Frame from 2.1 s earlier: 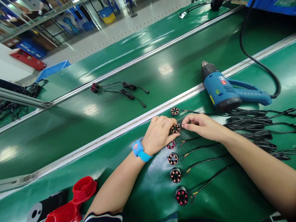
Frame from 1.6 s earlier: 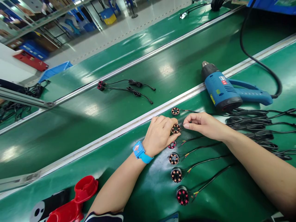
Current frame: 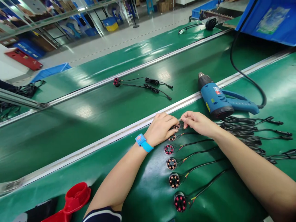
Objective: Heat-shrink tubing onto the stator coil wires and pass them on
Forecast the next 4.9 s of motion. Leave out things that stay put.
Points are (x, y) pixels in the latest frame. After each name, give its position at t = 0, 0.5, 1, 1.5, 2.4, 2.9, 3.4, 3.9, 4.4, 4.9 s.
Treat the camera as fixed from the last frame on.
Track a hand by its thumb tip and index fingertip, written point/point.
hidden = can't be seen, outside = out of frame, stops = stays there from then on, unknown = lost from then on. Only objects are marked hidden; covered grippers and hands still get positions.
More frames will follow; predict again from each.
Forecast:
pair of pink stators with black cables: (146, 84) (147, 81) (148, 80) (161, 92) (192, 109) (152, 126) stops
copper coil stator with black cable: (177, 125) (174, 130) stops
left hand: (179, 131)/(177, 126) (170, 117)/(168, 117) (156, 106)/(154, 103) (148, 106)/(137, 96) (147, 105)/(146, 100) (111, 156)/(105, 156) (148, 160)/(143, 147) (156, 152)/(153, 140) (156, 153)/(153, 141) (151, 150)/(149, 142)
right hand: (182, 120)/(182, 122) (162, 92)/(160, 82) (162, 88)/(160, 82) (167, 102)/(172, 95) (209, 124)/(209, 113) (174, 123)/(168, 119) (238, 134)/(233, 125) (233, 140)/(231, 126) (247, 151)/(238, 138) (250, 153)/(241, 143)

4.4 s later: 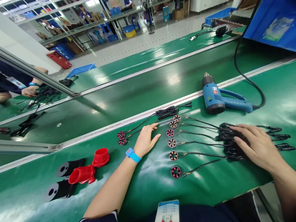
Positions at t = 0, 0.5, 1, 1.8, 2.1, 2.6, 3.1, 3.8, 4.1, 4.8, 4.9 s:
left hand: (160, 134)/(158, 124) (156, 130)/(155, 125) (155, 128)/(155, 128) (177, 132)/(176, 129) (177, 132)/(176, 130) (173, 133)/(174, 132) stops
right hand: (236, 138)/(231, 128) (239, 139)/(233, 132) (239, 139)/(234, 132) (238, 138)/(233, 132) (237, 136)/(234, 132) (179, 133)/(176, 131) stops

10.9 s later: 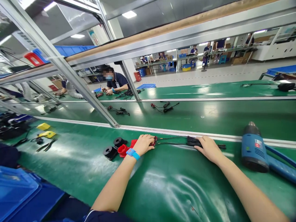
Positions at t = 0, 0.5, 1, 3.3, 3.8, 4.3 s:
pair of pink stators with black cables: (187, 142) (243, 184) (274, 198) (276, 215) stops
pair of pink stators with black cables: (165, 108) (165, 108) (165, 108) (192, 108) (196, 109) (207, 121)
left hand: (154, 147)/(153, 145) (183, 168)/(183, 164) (204, 181)/(202, 176) (195, 112)/(191, 108) (196, 112)/(195, 109) (203, 122)/(205, 121)

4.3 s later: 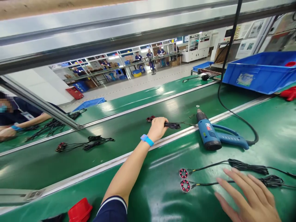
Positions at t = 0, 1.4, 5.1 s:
pair of pink stators with black cables: (167, 125) (230, 155) (229, 160)
pink and copper stator pair with black cables: (88, 144) (88, 144) (171, 137)
left hand: (166, 126)/(167, 123) (182, 164)/(180, 155) (143, 137)/(143, 132)

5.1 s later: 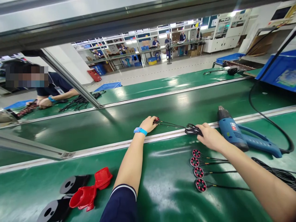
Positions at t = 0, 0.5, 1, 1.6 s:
pink and copper stator pair with black cables: (187, 129) (290, 202) outside (276, 213)
left hand: (157, 124)/(157, 120) (185, 175)/(185, 162) outside/(202, 205) outside

